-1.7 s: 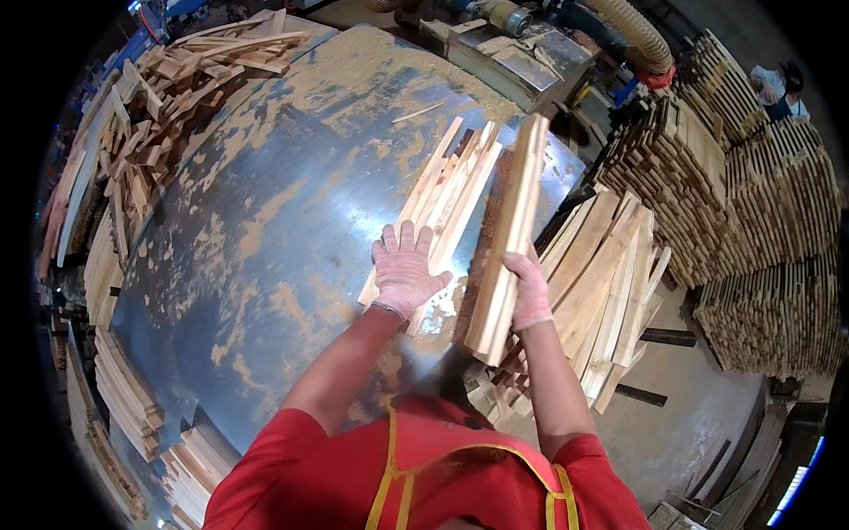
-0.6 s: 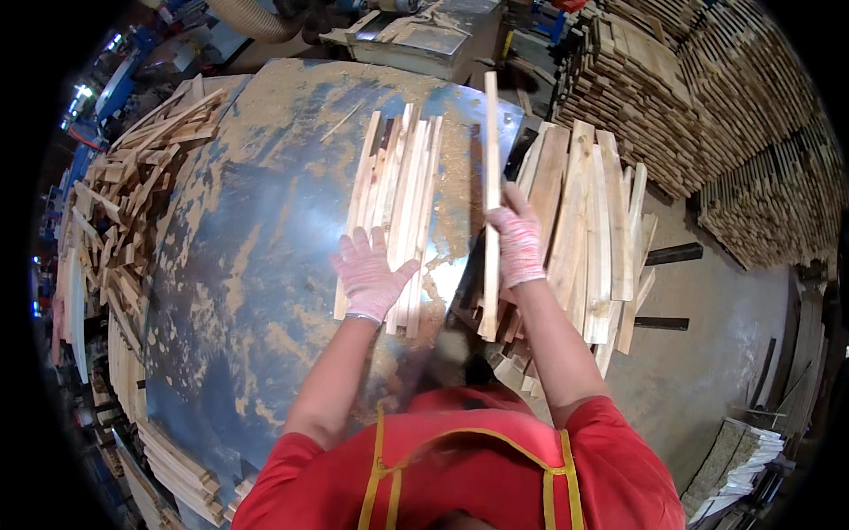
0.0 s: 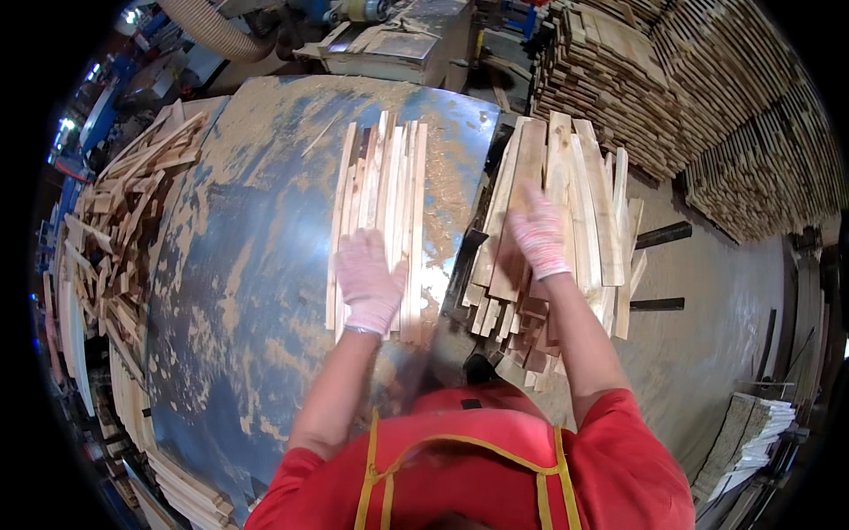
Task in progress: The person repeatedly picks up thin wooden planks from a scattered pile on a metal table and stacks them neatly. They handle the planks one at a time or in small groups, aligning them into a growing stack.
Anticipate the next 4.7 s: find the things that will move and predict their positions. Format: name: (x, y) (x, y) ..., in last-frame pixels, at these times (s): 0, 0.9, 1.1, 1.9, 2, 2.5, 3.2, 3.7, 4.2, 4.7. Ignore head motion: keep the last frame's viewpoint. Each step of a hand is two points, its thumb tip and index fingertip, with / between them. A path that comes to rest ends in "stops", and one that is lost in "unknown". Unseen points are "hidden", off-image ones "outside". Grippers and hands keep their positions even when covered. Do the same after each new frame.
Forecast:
bundle of aligned wooden planks: (378, 221) (378, 221) (378, 221) (312, 293) (299, 301) (303, 315) stops
reddish wooden plank: (519, 208) (445, 194) (327, 211) hidden hidden hidden hidden hidden hidden hidden
yellowish wooden plank: (558, 196) (521, 195) (444, 205) (348, 279) (332, 293) (341, 297) stops
wide tan wooden plank: hidden hidden hidden (557, 241) (557, 241) (557, 241) (555, 239) (402, 262) (240, 311) (262, 320)
light wooden plank: hidden hidden hidden (601, 205) (601, 205) (596, 204) (588, 206) (545, 230) (545, 217) (408, 270)
left hand: (411, 267)/(381, 232) (451, 280)/(452, 250) (347, 268)/(331, 248) (289, 337)/(284, 331) (277, 350)/(273, 344) (548, 302)/(530, 255) (570, 305)/(547, 260) (436, 300)/(423, 284) (256, 345)/(249, 329) (281, 344)/(254, 332)
right hand: (512, 214)/(520, 184) (516, 260)/(517, 219) (450, 254)/(460, 214) (346, 332)/(370, 283) (340, 343)/(349, 295) (603, 229)/(613, 217) (573, 264)/(597, 226) (506, 287)/(531, 244) (541, 268)/(548, 236) (426, 312)/(404, 292)

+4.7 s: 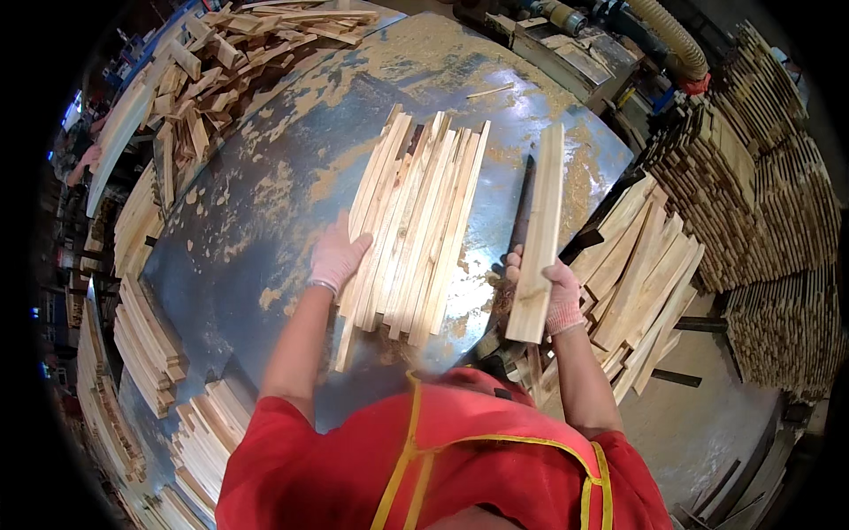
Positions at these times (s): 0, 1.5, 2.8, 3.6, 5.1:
light wooden plank: (540, 232) (462, 245) hidden hidden hidden
wide pale wooden plank: hidden (573, 257) (475, 246) stops
knotty wooden plank: hidden hidden (637, 277) (607, 293) (331, 215)
smooth beige wooden plank: hidden hidden (661, 288) (634, 288) (540, 238)
left hand: (368, 237)/(342, 214) (462, 289)/(450, 248) (593, 335)/(605, 299) (576, 334)/(579, 329) (324, 283)/(317, 261)
right hand: (544, 270)/(524, 248) (565, 278)/(556, 254) (639, 299)/(655, 294) (615, 295)/(633, 289) (553, 263)/(521, 246)

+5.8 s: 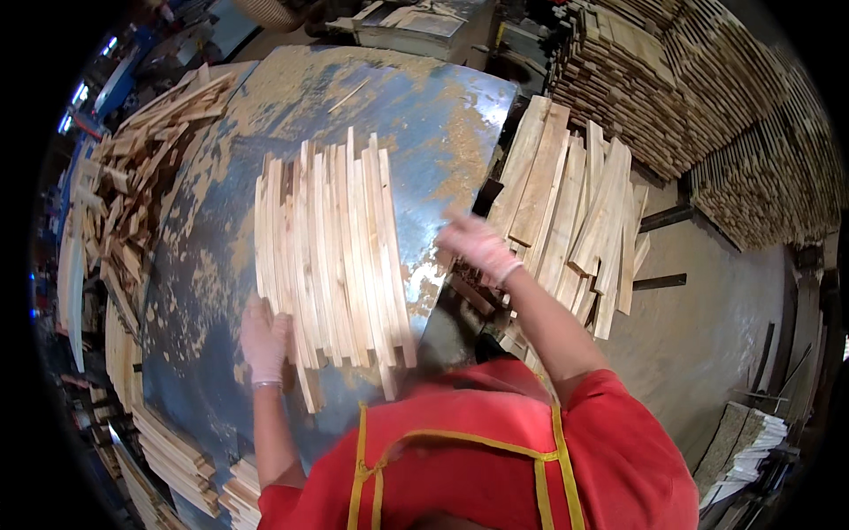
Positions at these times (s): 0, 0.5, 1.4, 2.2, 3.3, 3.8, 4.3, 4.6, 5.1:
bundle of aligned wooden planks: (329, 258) (329, 258) (329, 258) (329, 258) (329, 258) (329, 258) (343, 305) (347, 299) (370, 344)
long cream wooden plank: (519, 168) (515, 167) (517, 169) (212, 271) (254, 313) hidden hidden hidden hidden
pale wooden planks: hidden hidden (598, 204) (429, 237) (393, 285) (393, 285) hidden hidden hidden
broad cream wooden plank: hidden hidden hidden hidden (567, 215) (550, 210) (427, 270) (422, 273) (454, 309)
left hand: (286, 316)/(264, 296) (497, 243)/(471, 219) (535, 231)/(506, 194) (249, 344)/(233, 314) (268, 332)/(238, 325) (290, 330)/(260, 318) (265, 326)/(264, 328) (267, 315)/(264, 319) (289, 389)/(286, 371)
right hand: (442, 235)/(449, 211) (519, 204)/(541, 182) (586, 220)/(605, 205) (425, 256)/(427, 234) (515, 214)/(549, 201) (553, 237)/(553, 217) (424, 288)/(430, 263) (418, 268)/(434, 243) (446, 338)/(447, 316)

